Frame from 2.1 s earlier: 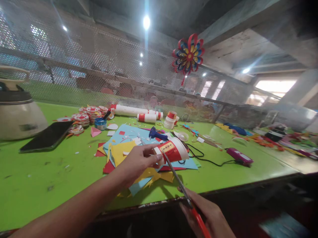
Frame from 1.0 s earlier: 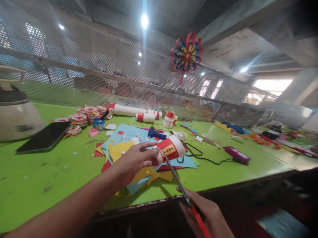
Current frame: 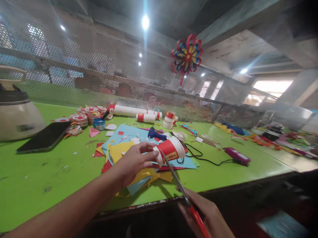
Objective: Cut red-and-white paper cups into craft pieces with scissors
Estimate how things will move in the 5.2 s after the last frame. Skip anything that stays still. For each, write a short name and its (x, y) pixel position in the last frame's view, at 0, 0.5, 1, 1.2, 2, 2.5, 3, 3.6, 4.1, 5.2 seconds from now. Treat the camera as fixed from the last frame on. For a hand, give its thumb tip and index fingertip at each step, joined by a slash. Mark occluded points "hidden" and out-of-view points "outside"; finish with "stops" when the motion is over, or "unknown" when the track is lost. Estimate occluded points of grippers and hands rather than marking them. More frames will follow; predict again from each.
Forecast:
right hand: (182, 207)/(173, 196) (182, 207)/(172, 196) (183, 208)/(175, 202) (181, 208)/(176, 207) (180, 206)/(175, 205) (182, 209)/(173, 197) (179, 208)/(172, 199) (179, 205)/(173, 197) (182, 208)/(173, 198) (179, 205)/(171, 193)

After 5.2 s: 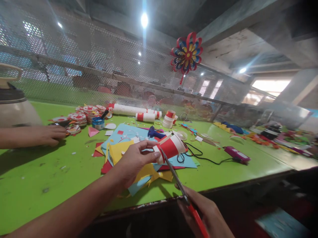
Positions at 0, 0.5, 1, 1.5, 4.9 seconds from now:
red-and-white paper cup: (169, 147) (169, 145) (168, 143) (167, 143) (139, 136)
red-handled scissors: (187, 200) (188, 201) (187, 198) (187, 198) (169, 160)
left hand: (165, 153)/(160, 147) (165, 155)/(160, 146) (164, 153)/(160, 143) (164, 154)/(160, 143) (148, 140)/(149, 143)
right hand: (180, 205)/(172, 193) (183, 207)/(174, 199) (186, 203)/(176, 185) (183, 201)/(172, 192) (163, 160)/(159, 155)

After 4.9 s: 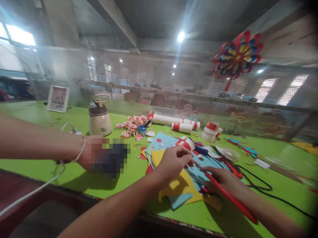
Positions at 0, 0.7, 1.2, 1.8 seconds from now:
red-handled scissors: (214, 181) (226, 188) (215, 191) (205, 193)
left hand: (190, 153)/(191, 156) (179, 149)/(182, 143) (193, 160)/(197, 156) (201, 173)/(203, 174)
right hand: (206, 179)/(199, 172) (220, 189)/(210, 185) (205, 186)/(201, 174) (204, 190)/(201, 183)

